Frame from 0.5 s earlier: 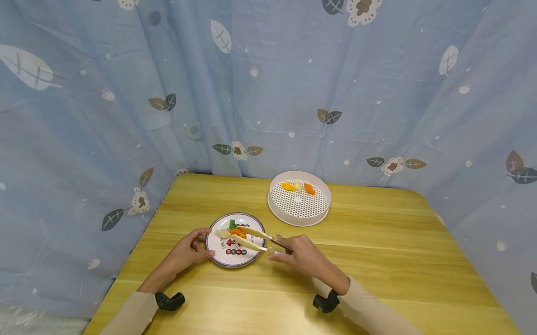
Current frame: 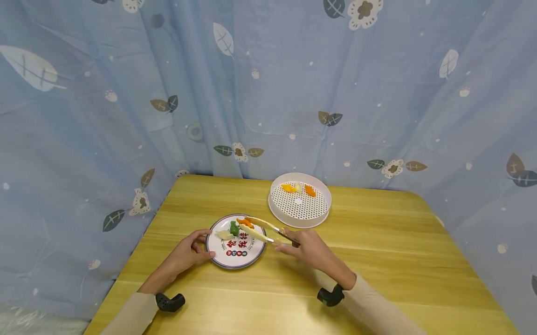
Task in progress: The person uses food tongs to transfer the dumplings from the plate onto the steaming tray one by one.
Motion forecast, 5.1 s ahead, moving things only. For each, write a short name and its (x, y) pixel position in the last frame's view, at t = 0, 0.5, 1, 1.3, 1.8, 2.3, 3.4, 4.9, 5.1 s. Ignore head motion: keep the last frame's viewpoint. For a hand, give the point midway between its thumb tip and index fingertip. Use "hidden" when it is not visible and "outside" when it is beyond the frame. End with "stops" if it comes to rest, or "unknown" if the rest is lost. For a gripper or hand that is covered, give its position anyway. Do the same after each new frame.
cream-tipped metal food tongs: (273, 234) (282, 225) (288, 217) (291, 214) (299, 205) (301, 202) (300, 200) (280, 220) (275, 224)
orange dumpling: (245, 222) (257, 211) (265, 202) (270, 198) (281, 189) (285, 190) stops
right hand: (275, 244) (287, 237) (291, 226) (295, 218) (302, 213) (302, 208) (300, 205) (282, 230) (280, 237)

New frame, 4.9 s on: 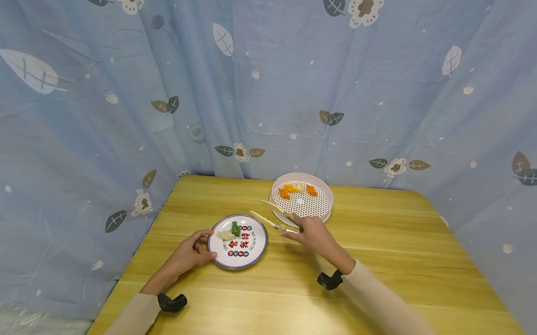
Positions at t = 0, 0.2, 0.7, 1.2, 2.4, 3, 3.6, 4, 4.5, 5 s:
cream-tipped metal food tongs: (281, 221) (276, 225) (264, 234) (261, 237) (262, 238) (270, 233) (282, 223) (293, 215) (305, 211) (314, 209)
green dumpling: (235, 228) (235, 228) (235, 228) (235, 228) (238, 225) (244, 220) (257, 207) (271, 198) (286, 194) (296, 194)
right hand: (283, 230) (282, 237) (270, 246) (266, 247) (268, 247) (272, 242) (284, 232) (296, 221) (309, 217) (316, 214)

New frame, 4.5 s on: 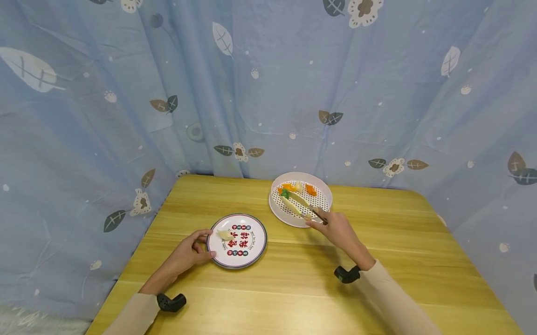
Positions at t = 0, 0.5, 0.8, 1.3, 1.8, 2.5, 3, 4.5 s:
cream-tipped metal food tongs: (305, 210) (313, 208) (312, 208) (311, 207) (310, 205) (289, 213) (276, 225) (253, 245)
right hand: (308, 216) (315, 214) (316, 219) (317, 218) (312, 212) (291, 221) (280, 238) (254, 250)

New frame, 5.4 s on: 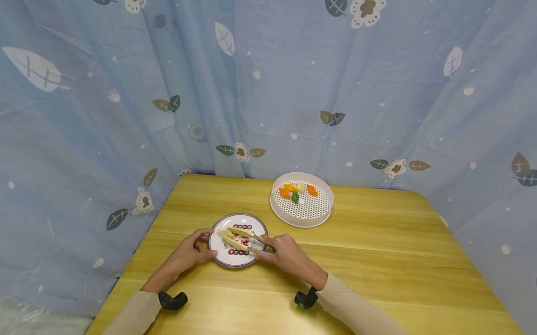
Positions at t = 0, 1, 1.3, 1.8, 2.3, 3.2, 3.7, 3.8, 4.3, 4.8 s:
cream-tipped metal food tongs: (252, 244) (268, 231) (277, 227) (290, 221) (303, 214) (305, 212) (306, 212) (306, 210) (308, 207) (301, 213)
white dumpling: (225, 234) (242, 218) (250, 212) (267, 206) (282, 199) (289, 201) stops
right hand: (255, 247) (271, 240) (279, 238) (292, 231) (305, 221) (310, 224) (313, 223) (312, 223) (311, 212) (304, 219)

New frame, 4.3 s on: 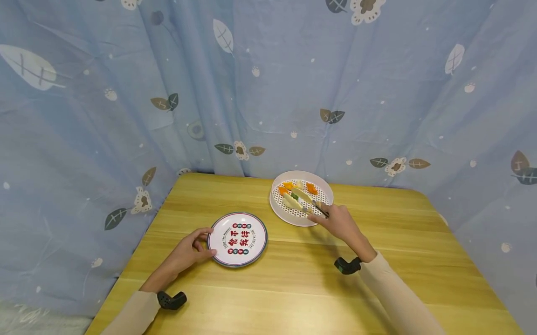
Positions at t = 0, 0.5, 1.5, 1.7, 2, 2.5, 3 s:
cream-tipped metal food tongs: (308, 206) (301, 212) (282, 240) (280, 244) stops
right hand: (310, 211) (304, 218) (285, 247) (283, 249) (283, 256) (286, 259) (284, 250)

